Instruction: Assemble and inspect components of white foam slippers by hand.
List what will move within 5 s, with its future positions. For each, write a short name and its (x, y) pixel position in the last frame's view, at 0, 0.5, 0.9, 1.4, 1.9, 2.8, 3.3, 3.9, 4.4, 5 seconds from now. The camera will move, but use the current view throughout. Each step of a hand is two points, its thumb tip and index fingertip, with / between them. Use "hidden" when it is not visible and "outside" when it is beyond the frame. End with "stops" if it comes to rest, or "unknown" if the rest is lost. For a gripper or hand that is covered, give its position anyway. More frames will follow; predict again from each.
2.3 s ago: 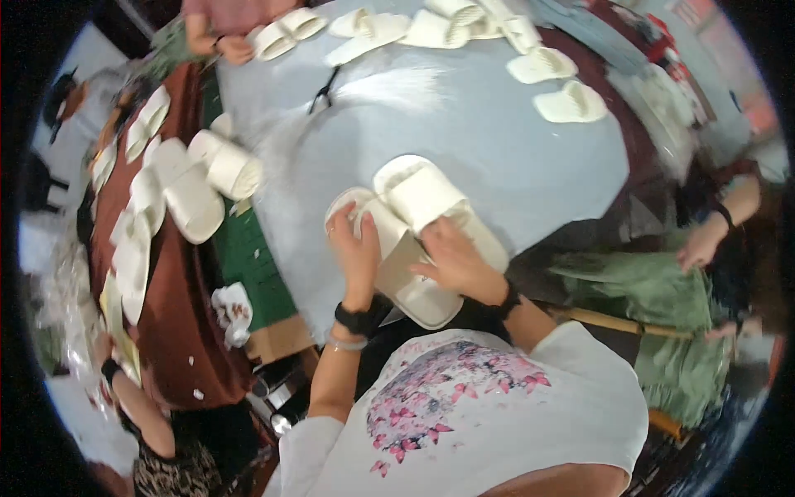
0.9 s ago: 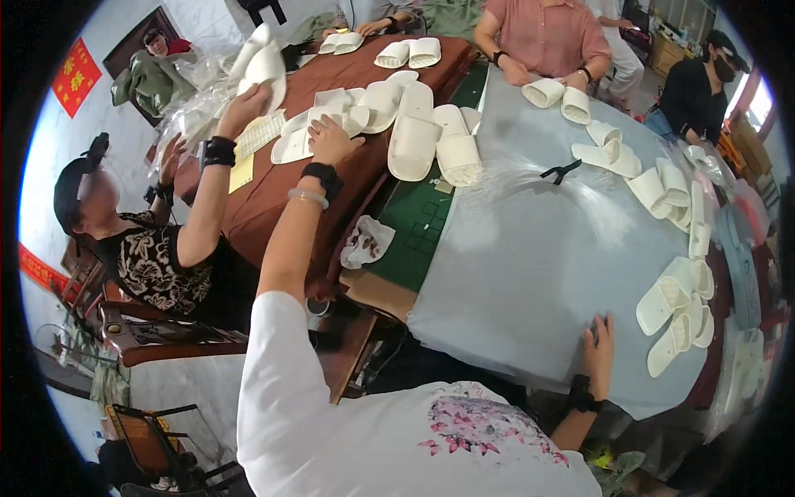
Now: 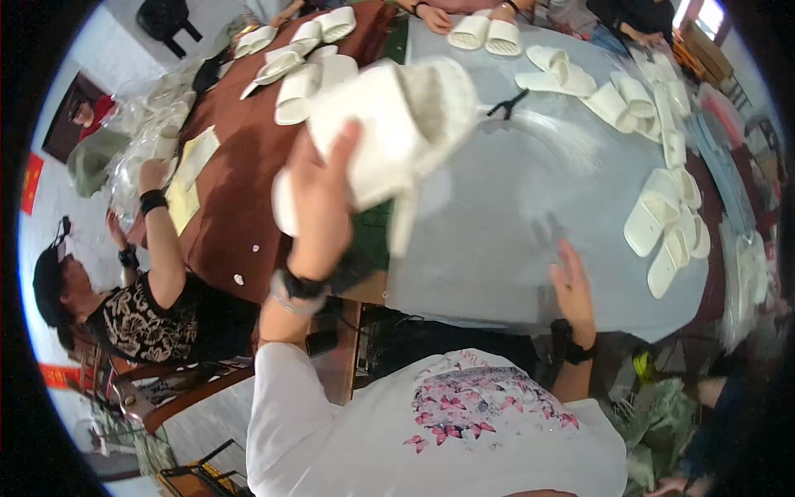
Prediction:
white foam slipper: (354, 180) (518, 217) (514, 218) (444, 239) stops
white foam slipper: (385, 130) (583, 279) (563, 268) (499, 257) stops
thin clear plastic tie: hidden hidden hidden hidden (496, 152) (504, 275) (500, 297) (487, 351) (457, 225) (471, 220)
left hand: (352, 124)/(352, 111) (528, 290)/(534, 263) (494, 281)/(498, 237) (454, 316)/(446, 271) (475, 310)/(473, 264) (442, 241)/(458, 236) (457, 299)/(467, 302) (433, 312)/(445, 317) (446, 242)/(454, 243) (450, 243)/(463, 243)
right hand: (553, 268)/(564, 243) (619, 269)/(626, 262) (564, 279)/(588, 245) (516, 259)/(517, 218) (498, 168)/(496, 162) (560, 299)/(548, 295) (554, 271)/(544, 269) (547, 326)/(543, 333) (452, 185)/(454, 192) (479, 166)/(471, 169)

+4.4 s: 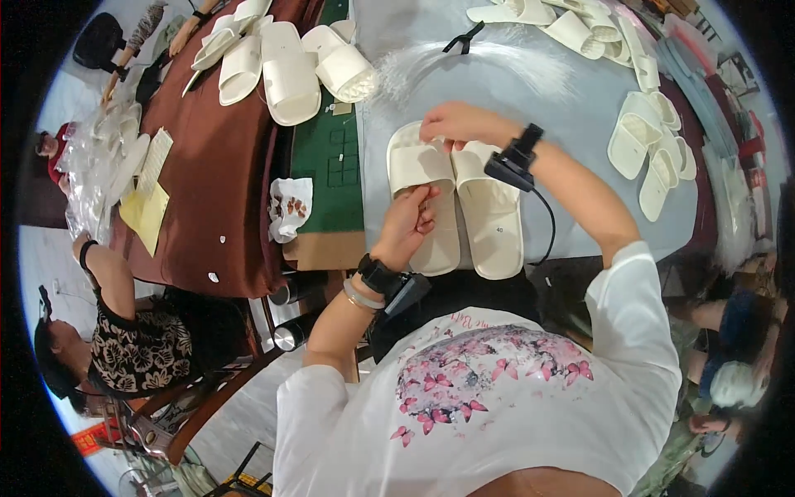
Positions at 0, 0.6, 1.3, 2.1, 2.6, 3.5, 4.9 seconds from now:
white foam slipper: (421, 193) (425, 188) (417, 211) stops
white foam slipper: (489, 205) (489, 205) (491, 197) (504, 199) (504, 199) (478, 214) (478, 214)
thin clear plastic tie: (434, 168) (448, 159) (483, 178) (490, 177) (489, 176) (469, 130) (474, 152)
left hand: (424, 188)/(433, 188) (429, 187)/(443, 186) (487, 139)/(481, 134) (494, 178)/(487, 173) (487, 170)/(484, 167) (433, 126)/(439, 120) (467, 156)/(469, 157)
right hand: (421, 126)/(424, 133) (447, 101)/(439, 106) (497, 203)/(483, 206) (494, 191)/(491, 181) (496, 189)/(492, 178) (525, 121)/(518, 120) (489, 151)/(480, 149)

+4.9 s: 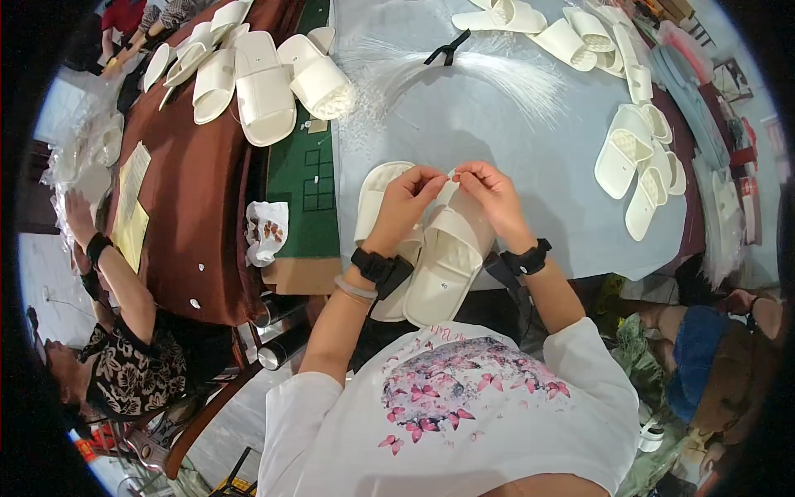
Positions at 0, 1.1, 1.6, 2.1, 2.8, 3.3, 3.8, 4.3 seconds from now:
right hand: (465, 175)/(456, 172) (489, 151)/(478, 144) (457, 169)/(451, 164) (454, 172)/(444, 169) (456, 172)/(453, 167) stops

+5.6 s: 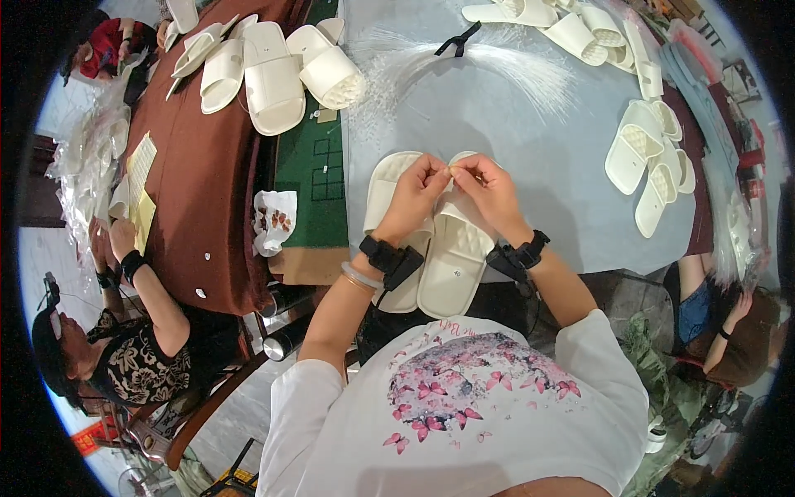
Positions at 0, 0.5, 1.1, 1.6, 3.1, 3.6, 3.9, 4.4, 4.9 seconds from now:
white foam slipper: (397, 229) (397, 229) (397, 243) (502, 212) (602, 172) stops
white foam slipper: (458, 236) (458, 236) (464, 244) (547, 190) (648, 185) stops
white foam slipper: (272, 80) (272, 80) (272, 80) (272, 80) (258, 75) (312, 5) (506, 180) (520, 181) (476, 158)
white foam slipper: (222, 73) (222, 73) (222, 73) (222, 73) (222, 73) (359, 68) (406, 167) (413, 188) (442, 220)
left hand: (448, 172)/(448, 177) (445, 166)/(445, 170) (382, 208)/(367, 186) (445, 228)/(450, 208) (268, 89)/(257, 72) (327, 47)/(289, 44) (475, 191)/(465, 152) (440, 207)/(429, 195) (460, 240)/(451, 227)
right hand: (457, 172)/(454, 169) (456, 169)/(454, 166) (443, 286)/(434, 257) (507, 210)/(515, 201) (500, 244)/(499, 230) (488, 237)/(491, 200) (532, 214)/(555, 189) (540, 224)/(562, 196) (542, 163)/(526, 138)

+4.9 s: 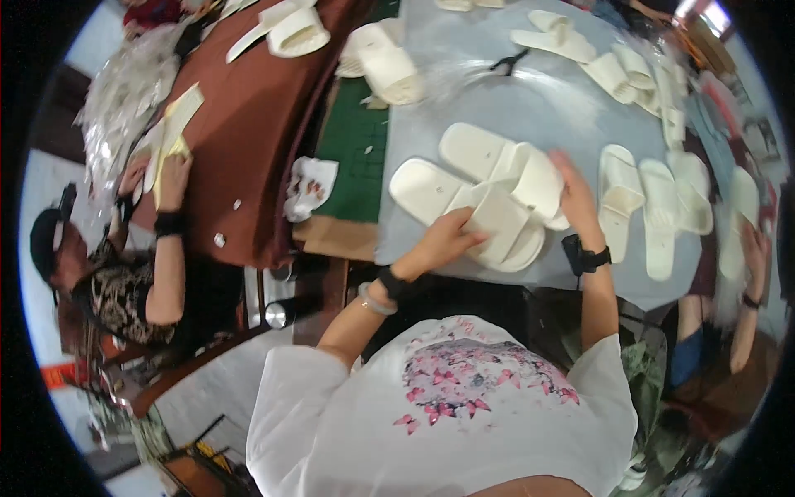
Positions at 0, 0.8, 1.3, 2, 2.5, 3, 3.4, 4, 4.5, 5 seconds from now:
white foam slipper: (507, 168) (485, 148) (485, 154) stops
thin clear plastic tie: hidden hidden hidden hidden (581, 99) (582, 141) (575, 138) (686, 242) (727, 386) (721, 400)
bundle of clear plastic ties: (512, 67) (512, 67) (512, 67) (512, 67) (512, 67) (512, 67) (539, 78) (491, 61) (500, 62) (500, 62)
left hand: (483, 237)/(476, 224) (307, 185)/(307, 190) (303, 185)/(301, 186) (304, 169)/(299, 165) (470, 493)/(520, 491) (561, 467)/(582, 454) (523, 109)/(535, 99) (471, 84)/(476, 76) (469, 189)/(481, 160) (450, 208)/(460, 158)
right hand: (565, 181)/(555, 156) (519, 181)/(534, 146) (512, 188)/(527, 149) (528, 118)/(527, 118) (592, 102)/(590, 102) (588, 153)/(586, 151) (581, 152)/(578, 151) (704, 264)/(703, 263) (715, 421)/(719, 412) (707, 445)/(718, 427)

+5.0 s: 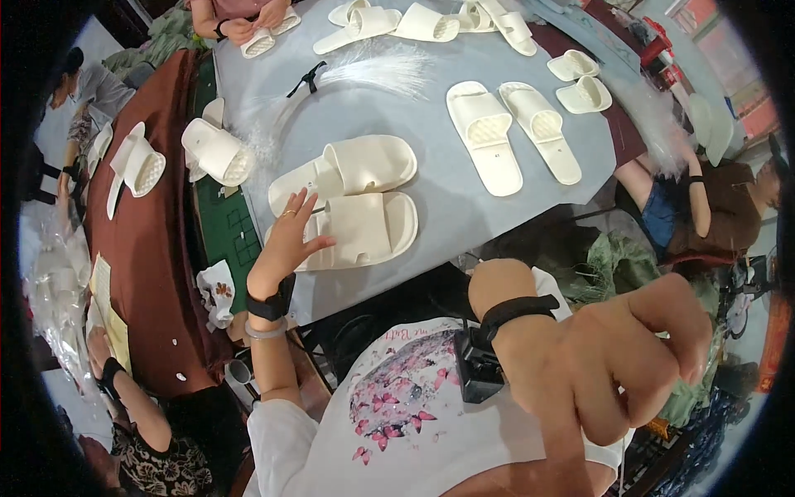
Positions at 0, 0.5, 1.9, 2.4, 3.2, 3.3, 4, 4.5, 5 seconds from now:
white foam slipper: (344, 170) (344, 170) (344, 170) (344, 170) (313, 185) (312, 186) (296, 193) (305, 206) (280, 220)
white foam slipper: (348, 231) (345, 233) (366, 223) (366, 223) (366, 223) (366, 223) (366, 223) (366, 223) (387, 207)
thin clear plastic tie: (683, 317) (685, 329) (405, 254) (378, 263) (361, 163) (345, 151) (318, 150) (344, 155) (375, 182)
left hand: (330, 243)/(313, 195) (329, 229)/(332, 194) (393, 242)/(401, 237) (287, 256)/(295, 247) (319, 184)/(330, 186) (322, 186)/(332, 185) (305, 183)/(305, 176) (325, 142)/(332, 138) (366, 156)/(363, 162)
right hand: (692, 378)/(692, 362) (700, 376)/(690, 369) (404, 261)/(398, 275) (423, 255)/(423, 265) (402, 127)/(402, 138) (364, 116)/(377, 122) (328, 122)/(328, 127) (371, 173)/(357, 168) (385, 205)/(377, 211)

